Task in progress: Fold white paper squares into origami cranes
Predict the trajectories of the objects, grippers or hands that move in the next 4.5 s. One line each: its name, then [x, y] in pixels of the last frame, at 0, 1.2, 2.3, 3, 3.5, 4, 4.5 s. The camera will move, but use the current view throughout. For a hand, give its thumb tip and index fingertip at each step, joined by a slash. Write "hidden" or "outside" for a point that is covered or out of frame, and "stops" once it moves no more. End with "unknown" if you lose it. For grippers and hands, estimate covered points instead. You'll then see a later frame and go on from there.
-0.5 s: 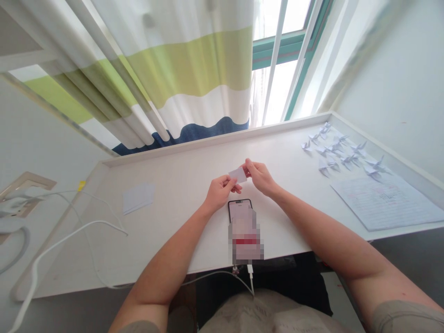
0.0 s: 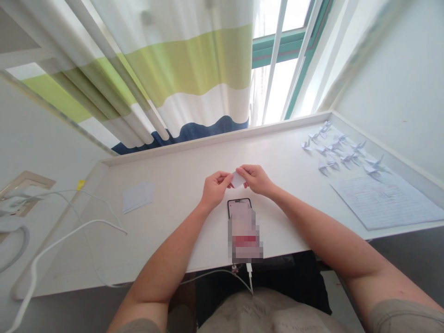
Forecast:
left hand: [236, 175]/[233, 178] [231, 171]/[230, 177] [227, 174]/[226, 179] [228, 183]/[232, 183] [232, 187]/[232, 188] [232, 187]/[234, 187] [232, 188]/[238, 188]
right hand: [235, 167]/[239, 180] [234, 172]/[238, 181] [237, 173]/[233, 170] [238, 187]/[234, 188] [236, 182]/[238, 186] [238, 181]/[238, 185] [241, 179]/[238, 183]

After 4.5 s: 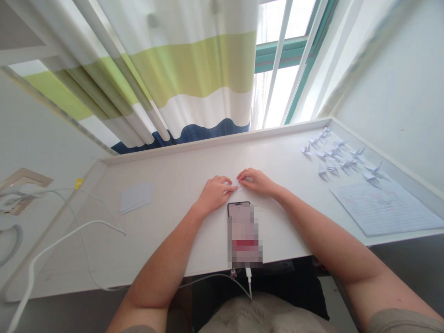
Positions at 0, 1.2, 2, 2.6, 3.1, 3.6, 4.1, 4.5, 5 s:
left hand: [232, 191]/[238, 191] [233, 186]/[235, 188] [235, 189]/[233, 189] [235, 189]/[229, 183] [238, 182]/[234, 182] [239, 182]/[235, 183] stops
right hand: [242, 182]/[239, 186] [238, 184]/[236, 186] [237, 186]/[238, 179] [240, 185]/[240, 182] [236, 179]/[235, 176] [236, 182]/[237, 180] [236, 181]/[230, 179] [236, 180]/[237, 181] [238, 179]/[236, 179]

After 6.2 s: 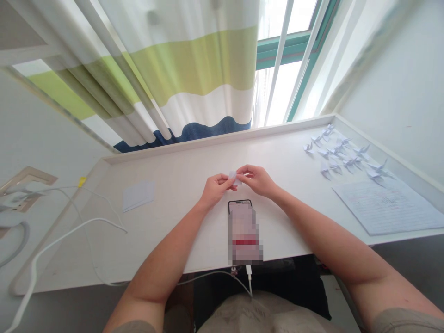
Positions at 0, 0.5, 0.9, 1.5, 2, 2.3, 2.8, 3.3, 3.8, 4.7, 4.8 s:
left hand: [238, 178]/[231, 183] [234, 175]/[238, 182] [233, 175]/[238, 182] [236, 178]/[238, 185] [237, 179]/[237, 185] [238, 182]/[237, 187] [240, 179]/[236, 189] [240, 181]/[236, 190] [243, 183]/[238, 191] [236, 176]/[232, 180] [236, 176]/[232, 180]

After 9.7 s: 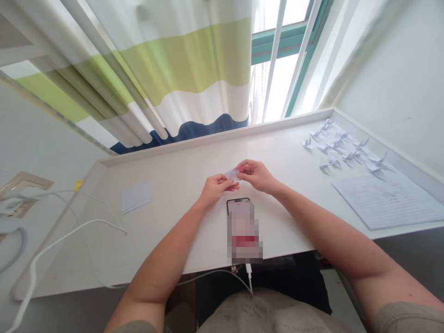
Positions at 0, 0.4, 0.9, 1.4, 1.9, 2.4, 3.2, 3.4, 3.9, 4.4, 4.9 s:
left hand: [238, 180]/[235, 181] [236, 176]/[235, 181] [235, 179]/[233, 175] [235, 180]/[232, 180] [237, 180]/[233, 182] [235, 178]/[227, 175] [235, 176]/[233, 181] stops
right hand: [233, 177]/[237, 171] [231, 175]/[236, 180] [233, 177]/[238, 181] [232, 182]/[239, 183] [232, 185]/[239, 186] [231, 184]/[235, 184] stops

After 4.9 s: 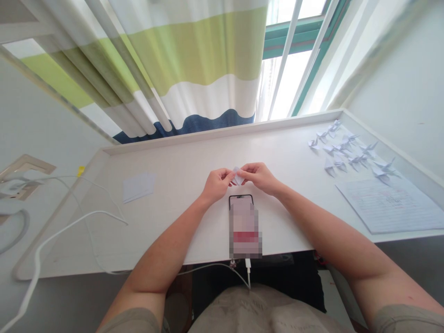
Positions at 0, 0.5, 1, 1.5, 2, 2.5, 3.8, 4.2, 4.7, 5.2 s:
small folded white paper: [237, 177] [238, 173] [238, 171] [236, 170] [235, 169] [233, 171] [241, 169] [242, 172] [240, 166] [238, 168]
left hand: [240, 171]/[236, 179] [241, 171]/[239, 179] [244, 174]/[243, 180] [244, 171]/[245, 181] [241, 170]/[240, 183] [238, 167]/[237, 171] [245, 172]/[242, 188] [247, 177]/[243, 190] [240, 170]/[239, 175] [236, 168]/[235, 168]

